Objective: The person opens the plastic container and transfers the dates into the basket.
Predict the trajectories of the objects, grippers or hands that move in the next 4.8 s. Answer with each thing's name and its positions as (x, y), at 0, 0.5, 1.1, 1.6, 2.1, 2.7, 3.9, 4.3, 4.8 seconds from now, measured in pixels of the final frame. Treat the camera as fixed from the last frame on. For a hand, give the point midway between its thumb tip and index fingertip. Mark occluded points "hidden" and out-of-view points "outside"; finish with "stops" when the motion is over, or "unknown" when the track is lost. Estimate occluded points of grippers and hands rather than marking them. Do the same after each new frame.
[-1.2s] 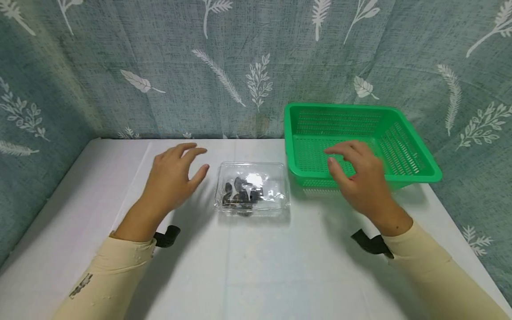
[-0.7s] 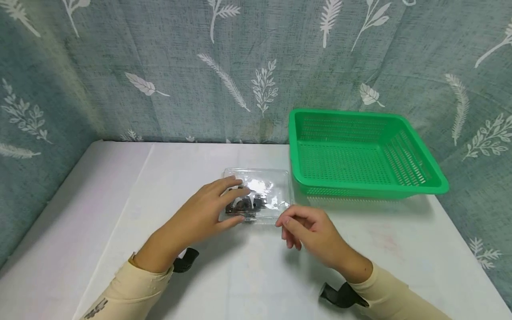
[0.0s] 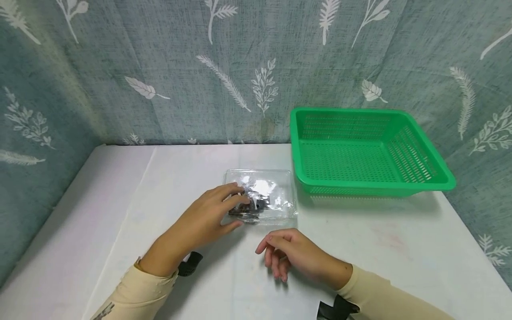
left hand: (239, 212) (238, 215) (237, 222) (234, 224) (220, 231) stops
right hand: (254, 246) (253, 241) (238, 236) stops

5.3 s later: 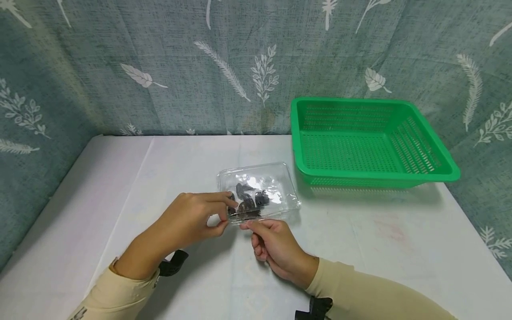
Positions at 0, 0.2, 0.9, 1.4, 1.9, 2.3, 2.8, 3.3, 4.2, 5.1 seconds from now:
clear plastic clamshell container: (259, 192) (259, 192) (254, 192) (253, 191) (252, 191) (252, 191) (252, 189) (250, 189) (247, 190) (246, 186)
left hand: (215, 222) (215, 221) (210, 220) (209, 220) (215, 220) (248, 210) (273, 210) stops
right hand: (237, 225) (236, 224) (244, 222) (263, 216) (264, 215) (274, 214) (283, 209) (281, 214) (277, 219) (275, 216)

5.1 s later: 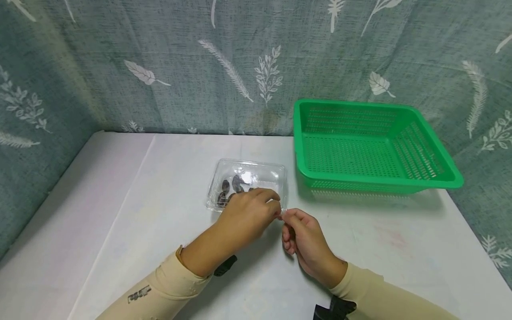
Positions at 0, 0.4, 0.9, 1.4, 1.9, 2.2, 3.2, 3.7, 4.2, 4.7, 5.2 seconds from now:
left hand: (271, 213) (269, 209) (268, 203) (265, 188) (245, 167) (239, 161) (211, 139) (211, 145) (216, 157) (218, 162) (218, 167)
right hand: (275, 218) (273, 216) (274, 220) (275, 221) (279, 223) (280, 224) (285, 224) (285, 226) (283, 224) (286, 220) (286, 218)

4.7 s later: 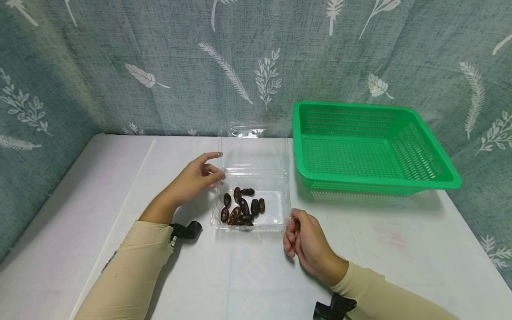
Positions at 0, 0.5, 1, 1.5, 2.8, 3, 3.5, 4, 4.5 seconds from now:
right hand: (285, 221) (286, 219) (286, 219) (291, 213) (231, 205) (230, 209) (228, 211) (231, 213) (233, 215)

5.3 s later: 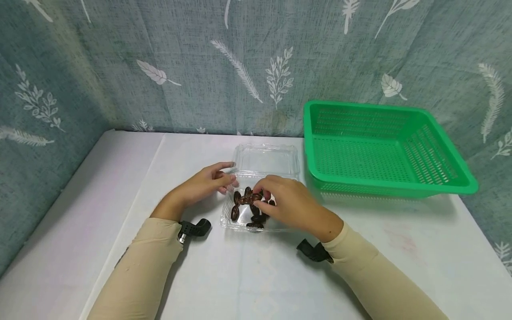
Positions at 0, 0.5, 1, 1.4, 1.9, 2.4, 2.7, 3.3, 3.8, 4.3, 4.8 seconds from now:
reddish-brown date: (251, 198) (285, 160) (325, 139) (326, 154) (323, 166) (323, 169) (335, 175) stops
left hand: (228, 170) (228, 170) (228, 170) (229, 169) (229, 169) (229, 169) (229, 170) (232, 179) stops
right hand: (248, 198) (285, 164) (322, 142) (323, 156) (319, 164) (318, 168) (318, 158) (295, 160) (268, 192) (266, 201) (266, 205)

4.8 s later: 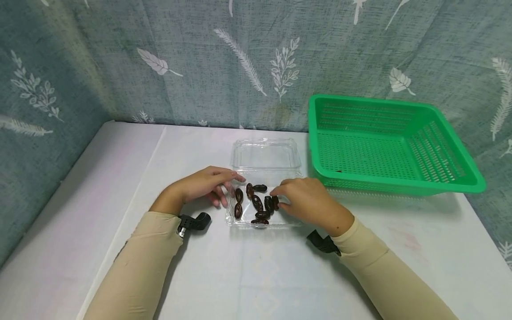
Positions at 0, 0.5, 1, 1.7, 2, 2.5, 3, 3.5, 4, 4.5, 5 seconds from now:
dark brown date: (275, 203) (277, 204) (279, 206) (275, 204) (276, 196) (280, 179) (308, 152) (335, 145) (328, 167) (328, 169) (330, 170)
right hand: (268, 201) (270, 203) (274, 205) (272, 205) (271, 199) (279, 181) (304, 157) (329, 150) (322, 169) (320, 172) (323, 151)

